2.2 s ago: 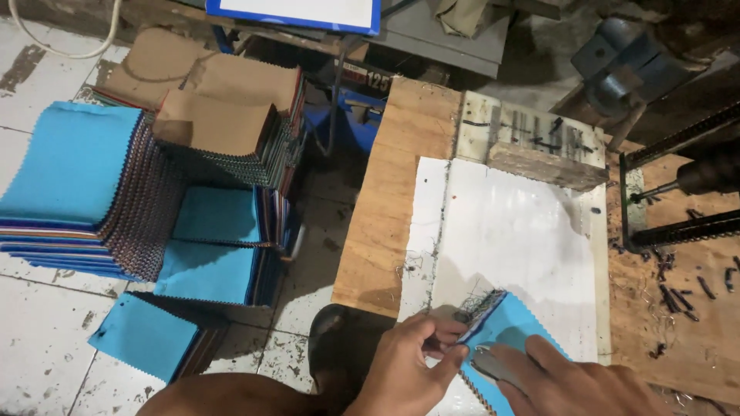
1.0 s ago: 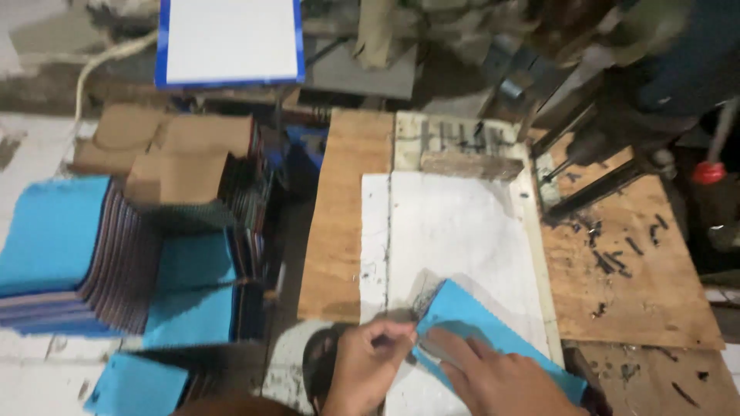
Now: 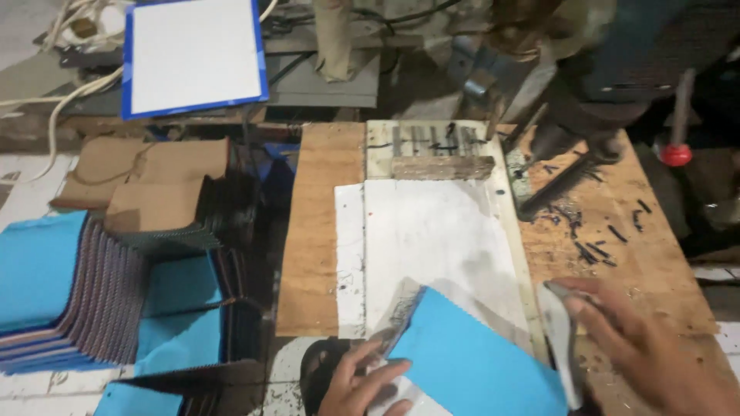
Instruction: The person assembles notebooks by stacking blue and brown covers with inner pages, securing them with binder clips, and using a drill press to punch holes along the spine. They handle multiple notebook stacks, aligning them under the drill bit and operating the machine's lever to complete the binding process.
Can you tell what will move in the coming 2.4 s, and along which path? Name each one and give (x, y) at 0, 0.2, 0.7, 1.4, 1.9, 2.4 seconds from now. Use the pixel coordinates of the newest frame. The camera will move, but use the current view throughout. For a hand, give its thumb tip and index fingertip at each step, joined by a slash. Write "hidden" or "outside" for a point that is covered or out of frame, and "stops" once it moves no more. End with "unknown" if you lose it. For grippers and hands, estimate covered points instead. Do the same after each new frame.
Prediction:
clipped blue fabric swatch stack: (472, 361) (478, 362) (472, 301) (475, 304) stops
gray stapler: (560, 341) (615, 333) (646, 335) stops
brown-handled screwdriver: (577, 381) (577, 381) (576, 390) (603, 342) stops
left hand: (405, 393)/(407, 360) (402, 377)/(407, 358) (434, 249)/(456, 228) (465, 405)/(444, 334) (440, 374)/(436, 327) (441, 382)/(439, 336)
right hand: (571, 303)/(552, 286) (619, 295)/(598, 289) (563, 391)/(552, 358) (513, 370)/(514, 342) (516, 357)/(518, 338) outside

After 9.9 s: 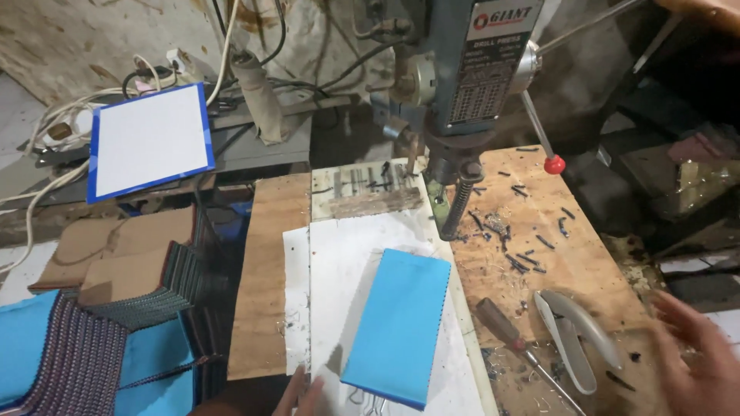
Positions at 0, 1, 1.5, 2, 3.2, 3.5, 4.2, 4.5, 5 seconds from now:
clipped blue fabric swatch stack: (398, 327) (394, 278) (399, 263) (393, 243) (392, 232) stops
left hand: (316, 409)/(316, 374) (300, 278)/(290, 253) (346, 304)/(347, 271) (347, 283)/(348, 250) (352, 272)/(341, 233) (349, 272)/(325, 227) (345, 272)/(348, 245) stops
right hand: (651, 322)/(658, 291) (454, 303)/(451, 280) (453, 300)/(452, 275) (450, 276)/(447, 251) (474, 276)/(465, 262) (461, 240)/(460, 230) (456, 244)/(464, 237) (457, 243)/(463, 235) (459, 218)/(445, 225)

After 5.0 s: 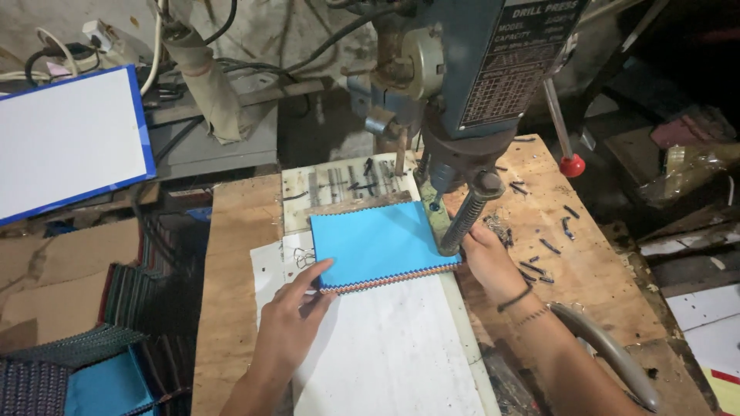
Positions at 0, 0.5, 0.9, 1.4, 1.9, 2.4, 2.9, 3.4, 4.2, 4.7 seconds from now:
drill press lever with red knobs: (555, 104) (555, 104) (555, 104) (555, 104) (613, 11) (576, 52) outside outside (653, 33) (649, 44)
left hand: (333, 297)/(330, 263) (331, 294)/(332, 262) (336, 294)/(319, 248) (331, 311)/(309, 265) (410, 296)/(390, 239) (440, 278)/(413, 212) (441, 277)/(419, 215) (441, 276)/(418, 216) (443, 278)/(423, 215) (442, 277)/(424, 215)
right hand: (458, 224)/(442, 232) (452, 221)/(439, 211) (450, 221)/(438, 210) (520, 231)/(507, 204) outside (576, 13)/outside outside outside outside outside

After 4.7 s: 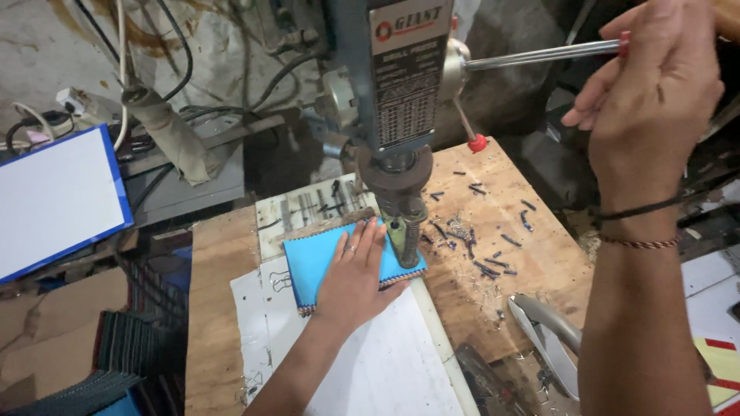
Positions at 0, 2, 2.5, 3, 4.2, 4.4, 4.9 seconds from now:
drill press lever with red knobs: (532, 55) (551, 61) (540, 60) (525, 60) (526, 73) (523, 74) (515, 78)
right hand: (670, 6)/(618, 38) (620, 121)/(608, 123) unknown

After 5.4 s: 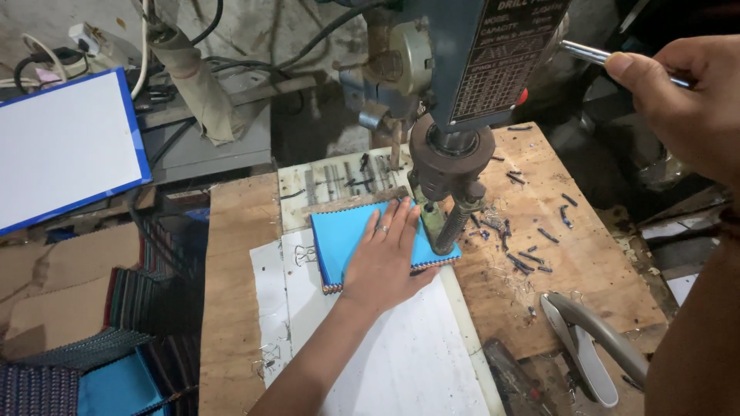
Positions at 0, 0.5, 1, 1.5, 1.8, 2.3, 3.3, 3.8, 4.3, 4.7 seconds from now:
drill press lever with red knobs: (595, 54) (592, 58) (591, 59) (592, 65) (592, 63) (592, 65) (590, 68) (583, 68) (601, 83) (601, 87)
left hand: (440, 268)/(416, 207) (439, 267)/(415, 208) (409, 279)/(393, 213) (395, 280)/(379, 220) stops
right hand: (613, 53)/(647, 115) (610, 59)/(642, 119) (615, 61)/(639, 93) (614, 72)/(637, 107) (618, 70)/(639, 106) (619, 72)/(639, 113) (612, 76)/(636, 120) (595, 83)/(635, 137) (595, 96)/(634, 150) (595, 96)/(626, 148)

